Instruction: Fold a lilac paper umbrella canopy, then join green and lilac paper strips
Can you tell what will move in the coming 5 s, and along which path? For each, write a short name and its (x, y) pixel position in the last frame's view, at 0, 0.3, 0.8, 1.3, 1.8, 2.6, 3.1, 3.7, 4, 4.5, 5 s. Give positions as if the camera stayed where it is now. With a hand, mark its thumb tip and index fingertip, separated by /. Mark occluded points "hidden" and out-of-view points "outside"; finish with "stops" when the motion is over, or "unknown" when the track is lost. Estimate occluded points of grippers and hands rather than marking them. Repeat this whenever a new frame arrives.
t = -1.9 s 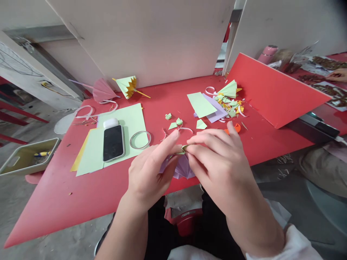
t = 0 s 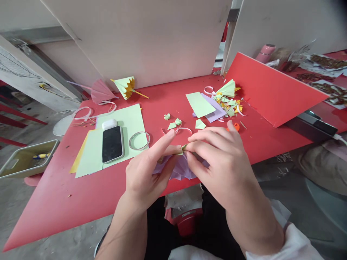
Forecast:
lilac and green pleated paper canopy: (181, 164) (180, 165) (181, 167) (183, 163) (178, 170) (183, 174) (184, 172) (189, 168) (188, 166) (180, 166) (179, 167)
white tape backing strip: hidden hidden hidden (190, 145) (185, 151) (191, 145) (194, 143) (215, 131) (205, 127) (205, 127) hidden
left hand: (174, 158)/(174, 134) (173, 159)/(173, 133) (174, 155)/(180, 135) (166, 152)/(172, 145) (164, 150)/(171, 144) (163, 155)/(172, 141) (165, 157)/(175, 145) (164, 156)/(175, 144) (164, 154)/(174, 143) (163, 152)/(170, 141) (163, 153)/(169, 139)
right hand: (194, 150)/(191, 158) (194, 149)/(190, 157) (195, 148)/(191, 155) (201, 143)/(198, 148) (193, 149)/(190, 155) (200, 144)/(197, 149) (204, 141)/(201, 144) (237, 120)/(233, 123) (253, 113)/(247, 108) (193, 145)/(200, 145) (188, 145)/(191, 144)

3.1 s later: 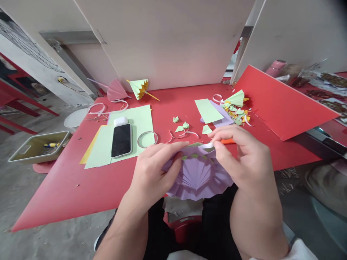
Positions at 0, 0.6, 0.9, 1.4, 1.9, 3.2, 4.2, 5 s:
lilac and green pleated paper canopy: (196, 173) (201, 169) (199, 167) (193, 166) (191, 167) (194, 159) (196, 158) (191, 154)
white tape backing strip: (207, 146) (229, 136) (219, 132) (219, 132) hidden (204, 145) (213, 130) (213, 129)
left hand: (177, 156)/(188, 147) (177, 155)/(189, 145) (177, 154)/(188, 144) (175, 152)/(184, 142) (176, 153)/(183, 140) (181, 153)/(186, 149) (177, 149)/(181, 145) (173, 146)/(177, 143)
right hand: (217, 145)/(215, 147) (250, 129)/(247, 131) (267, 124)/(262, 118) (206, 148)/(213, 149) (200, 147)/(204, 147) (203, 149)/(200, 141) (226, 134)/(223, 133) (208, 130)/(206, 122)

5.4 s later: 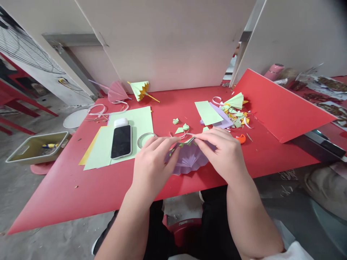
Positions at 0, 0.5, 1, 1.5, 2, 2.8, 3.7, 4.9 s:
left hand: (177, 148)/(180, 142) (179, 151)/(184, 150) (173, 144)/(175, 143) (178, 148)/(181, 143) (176, 150)/(183, 142) (172, 149)/(177, 149) (171, 152)/(181, 147) (172, 146)/(178, 131)
right hand: (199, 140)/(194, 138) (196, 142)/(192, 145) (198, 146)/(191, 140) (188, 144)/(184, 140) (187, 143)/(185, 147) (184, 144)/(183, 148) (186, 141)/(184, 145) (184, 145)/(185, 142)

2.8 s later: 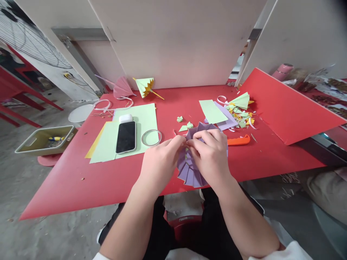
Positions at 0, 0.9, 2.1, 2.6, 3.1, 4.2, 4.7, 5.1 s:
lilac and green pleated paper canopy: (192, 155) (194, 158) (195, 154) (197, 157) (194, 154) (190, 154) (188, 151) (183, 145)
left hand: (177, 146)/(182, 146) (177, 148)/(187, 145) (179, 143)/(185, 128) (182, 146)/(189, 139) (176, 147)/(187, 146) (185, 146)/(189, 144) (187, 145)/(190, 144) (180, 140)/(185, 137)
right hand: (190, 141)/(188, 146) (192, 139)/(190, 142) (190, 142)/(190, 139) (191, 141)/(191, 146) (191, 141)/(189, 146) (196, 149)/(197, 138) (195, 150)/(192, 141) (195, 144)/(190, 142)

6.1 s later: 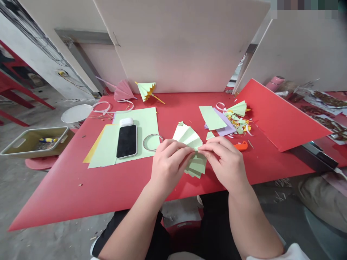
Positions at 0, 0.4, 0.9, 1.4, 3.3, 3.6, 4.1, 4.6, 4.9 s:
lilac and green pleated paper canopy: (191, 151) (193, 151) (195, 153) (192, 154) (172, 147) (170, 138) (171, 141) (173, 142) (174, 143)
left hand: (191, 153)/(194, 151) (192, 156)/(197, 155) (194, 156)/(200, 158) (188, 148)/(190, 149) (141, 133)/(163, 133) (156, 140)/(159, 139) (157, 139)/(160, 138) (161, 139)/(162, 139) (162, 140)/(164, 139)
right hand: (203, 150)/(200, 149) (206, 149)/(204, 138) (208, 148)/(202, 150) (202, 156)/(204, 146) (185, 128)/(184, 123) (187, 131)/(190, 121) (190, 141)/(191, 130) (195, 140)/(192, 140) (193, 141)/(191, 142)

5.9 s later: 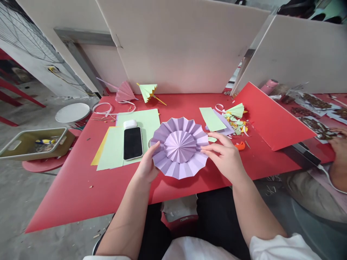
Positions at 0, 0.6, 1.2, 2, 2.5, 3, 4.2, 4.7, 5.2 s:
lilac and green pleated paper canopy: (181, 147) (183, 150) (188, 151) (190, 152) (181, 150) (179, 150) (174, 154) (169, 155) (170, 156)
left hand: (161, 143)/(165, 141) (166, 144)/(169, 148) (169, 150)/(169, 140) (166, 146)/(165, 137) (170, 141)/(182, 140) (170, 142)/(180, 142) (165, 139)/(176, 139) unknown
right hand: (205, 149)/(201, 150) (206, 148)/(202, 146) (207, 147)/(206, 149) (207, 150)/(206, 151) (194, 151)/(194, 152) (184, 157)/(182, 143) (182, 153)/(182, 145) (177, 159)/(173, 150) (183, 156)/(177, 154)

